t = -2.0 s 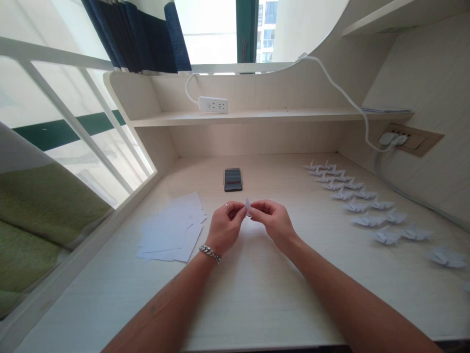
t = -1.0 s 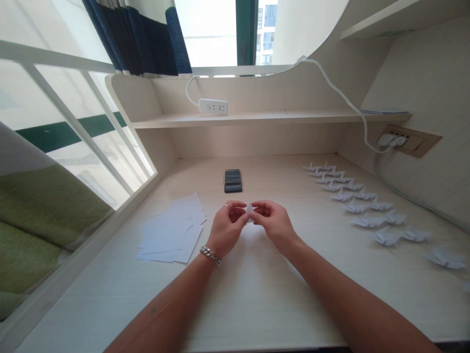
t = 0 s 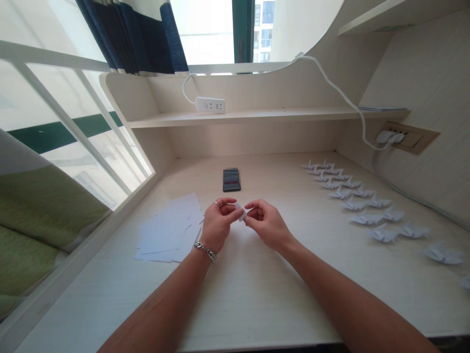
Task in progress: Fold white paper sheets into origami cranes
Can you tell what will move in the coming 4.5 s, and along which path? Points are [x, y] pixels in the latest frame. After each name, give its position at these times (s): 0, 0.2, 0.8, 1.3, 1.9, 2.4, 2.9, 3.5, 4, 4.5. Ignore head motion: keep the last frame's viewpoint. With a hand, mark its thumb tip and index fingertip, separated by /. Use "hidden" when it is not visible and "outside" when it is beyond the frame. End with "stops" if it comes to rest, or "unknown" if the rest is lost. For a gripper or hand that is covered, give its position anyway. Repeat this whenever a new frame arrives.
white origami crane: [241, 211] [241, 213] [243, 210] [245, 211] [246, 214] [248, 216] [247, 222] [245, 217] [245, 219] [244, 214]
left hand: [245, 210]/[234, 202] [244, 209]/[236, 202] [244, 209]/[246, 211] [248, 212]/[248, 209] [249, 220]/[245, 215] [251, 215]/[247, 214] [255, 224]/[252, 223] [251, 215]/[247, 219] [251, 218]/[246, 222] [250, 211]/[246, 216]
right hand: [243, 217]/[245, 209] [242, 218]/[244, 220] [246, 209]/[245, 214] [247, 211]/[246, 210] [247, 216]/[247, 209] [249, 217]/[249, 210] [254, 222]/[252, 225] [252, 215]/[247, 220] [251, 217]/[248, 222] [252, 214]/[246, 218]

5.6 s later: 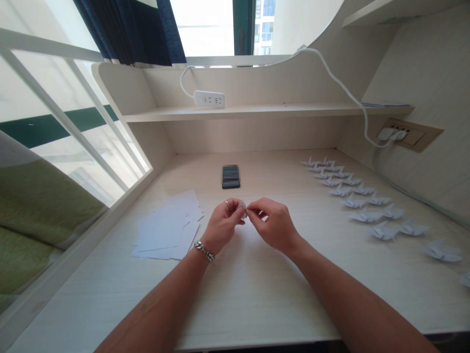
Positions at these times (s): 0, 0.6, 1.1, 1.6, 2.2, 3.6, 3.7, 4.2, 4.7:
left hand: [249, 206]/[245, 211] [252, 209]/[249, 206] [249, 210]/[240, 206] [250, 212]/[243, 213] [246, 204]/[241, 207] [246, 208]/[238, 204] [244, 208]/[238, 202] [247, 209]/[245, 224] [245, 203]/[247, 214]

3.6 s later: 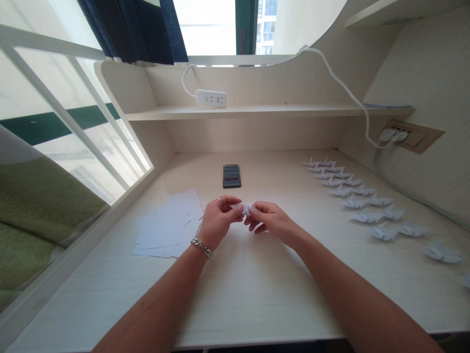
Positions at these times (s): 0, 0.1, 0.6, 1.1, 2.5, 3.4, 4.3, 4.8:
white origami crane: [247, 210] [247, 209] [248, 212] [249, 206] [247, 201] [256, 197] [250, 205] [250, 206]
left hand: [247, 207]/[240, 203] [245, 207]/[239, 201] [248, 208]/[246, 223] [247, 202]/[248, 213] [241, 200]/[238, 208] [234, 196]/[230, 205] [246, 202]/[240, 211] [243, 199]/[240, 214]
right hand: [247, 209]/[248, 218] [249, 207]/[249, 216] [249, 211]/[252, 221] [254, 203]/[251, 212] [265, 196]/[269, 207] [264, 195]/[266, 200] [256, 200]/[259, 208] [255, 203]/[262, 211]

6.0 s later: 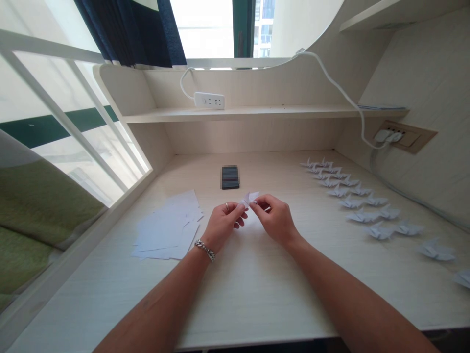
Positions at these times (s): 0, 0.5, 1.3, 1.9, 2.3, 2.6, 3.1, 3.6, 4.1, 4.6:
white origami crane: [249, 200] [252, 199] [298, 215] [401, 249] stops
left hand: [248, 205]/[247, 213] [239, 202]/[238, 208] [247, 211]/[243, 215] [251, 212]/[246, 213] [250, 212]/[245, 212] [251, 212]/[245, 212] [249, 212]/[244, 212] [253, 222]/[249, 221] [219, 240]/[220, 239] [165, 229]/[155, 222]
right hand: [252, 204]/[254, 207] [258, 200]/[259, 204] [300, 217]/[297, 218] [406, 254]/[398, 251] [405, 248]/[398, 246] [404, 247]/[399, 247] [403, 249]/[403, 248] [331, 249]/[334, 256] [249, 207]/[253, 215] [247, 209]/[252, 219]

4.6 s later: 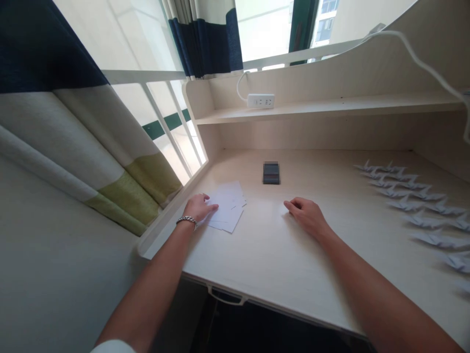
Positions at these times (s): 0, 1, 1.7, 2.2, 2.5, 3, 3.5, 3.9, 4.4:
white paper sheet: [215, 206] [221, 202] [287, 206] [290, 211] [288, 209] [290, 203] [289, 210] [289, 211] [289, 205]
left hand: [217, 206]/[209, 199] [220, 200]/[218, 197] [260, 197]/[259, 198] [279, 224]/[284, 226] [279, 225]/[283, 227] [279, 209]/[277, 212] [276, 228]/[282, 228] [280, 229]/[285, 231] [277, 213]/[274, 211]
right hand: [286, 202]/[289, 212] [288, 202]/[290, 212] [293, 202]/[298, 210] [299, 214]/[300, 208] [295, 232]/[290, 225] [297, 215]/[297, 220] [303, 233]/[294, 230] [302, 235]/[294, 231] [299, 218]/[298, 218]

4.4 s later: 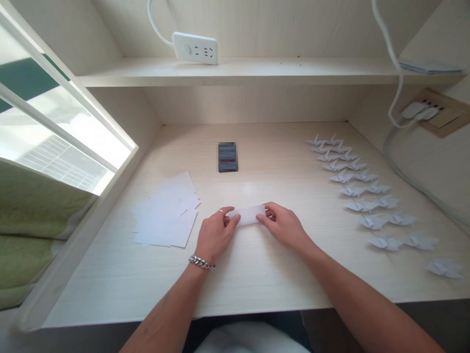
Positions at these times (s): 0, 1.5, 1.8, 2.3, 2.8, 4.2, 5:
left hand: [237, 215]/[234, 210] [234, 215]/[227, 211] [233, 214]/[228, 213] [233, 215]/[228, 215] [234, 215]/[228, 216] [234, 215]/[229, 221] [238, 214]/[234, 216]

